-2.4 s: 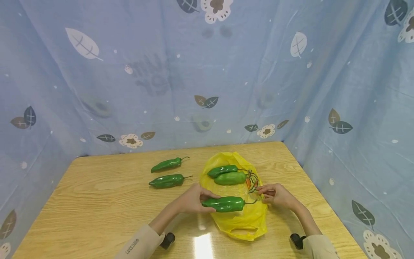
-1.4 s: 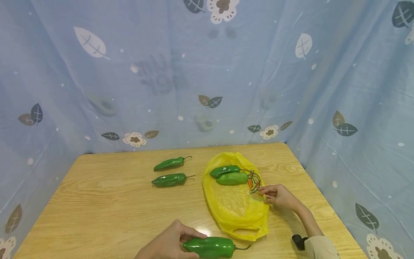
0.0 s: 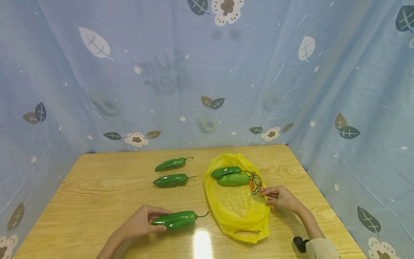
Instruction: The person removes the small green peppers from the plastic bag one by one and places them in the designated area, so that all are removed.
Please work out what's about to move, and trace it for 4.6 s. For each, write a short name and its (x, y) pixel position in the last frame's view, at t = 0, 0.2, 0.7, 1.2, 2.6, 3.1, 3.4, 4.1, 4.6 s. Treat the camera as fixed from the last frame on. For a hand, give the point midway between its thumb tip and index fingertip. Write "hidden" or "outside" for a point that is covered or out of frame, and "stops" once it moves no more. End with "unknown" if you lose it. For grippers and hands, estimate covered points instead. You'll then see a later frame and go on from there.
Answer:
dark green pepper: (176, 220) (174, 214) (172, 200) (173, 194) stops
left hand: (169, 223) (168, 217) (167, 202) (167, 195) (155, 188) (136, 193) (137, 202) (161, 216) (197, 215)

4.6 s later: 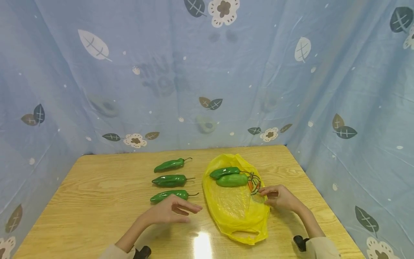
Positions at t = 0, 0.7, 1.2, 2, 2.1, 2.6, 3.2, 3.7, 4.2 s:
light green pepper: (233, 180) (233, 180) (233, 181) (235, 181) (235, 181) (235, 185) (231, 198) (227, 216) (221, 237)
left hand: (195, 215) (226, 189) (230, 181) (232, 182) (232, 183) (232, 186) (227, 199) (222, 218) (214, 239)

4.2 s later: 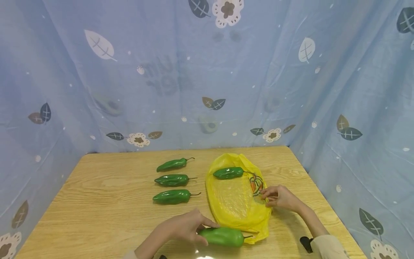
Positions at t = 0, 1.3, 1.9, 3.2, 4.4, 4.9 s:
light green pepper: (223, 237) (193, 253) (178, 243) (146, 217) (133, 193) (124, 186)
left hand: (216, 239) (189, 254) (172, 244) (137, 220) (124, 195) (116, 188)

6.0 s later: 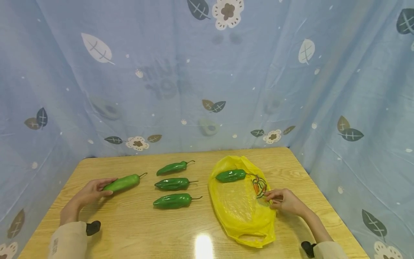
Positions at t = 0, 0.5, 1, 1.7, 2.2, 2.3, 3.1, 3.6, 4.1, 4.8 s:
left hand: (115, 186) (118, 183) (118, 181) (97, 186) (90, 197) (91, 198) (109, 208) (135, 212) (169, 214) (207, 215)

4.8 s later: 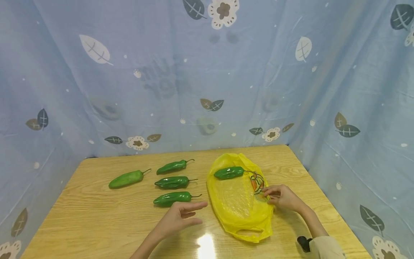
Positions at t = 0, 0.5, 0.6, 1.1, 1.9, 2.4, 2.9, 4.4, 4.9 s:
dark green pepper: (230, 173) (230, 173) (230, 173) (230, 173) (230, 173) (230, 173) (231, 172) (230, 173) (235, 201)
left hand: (206, 212) (227, 217) (231, 216) (238, 213) (239, 184) (232, 171) (230, 171) (228, 176) (233, 204)

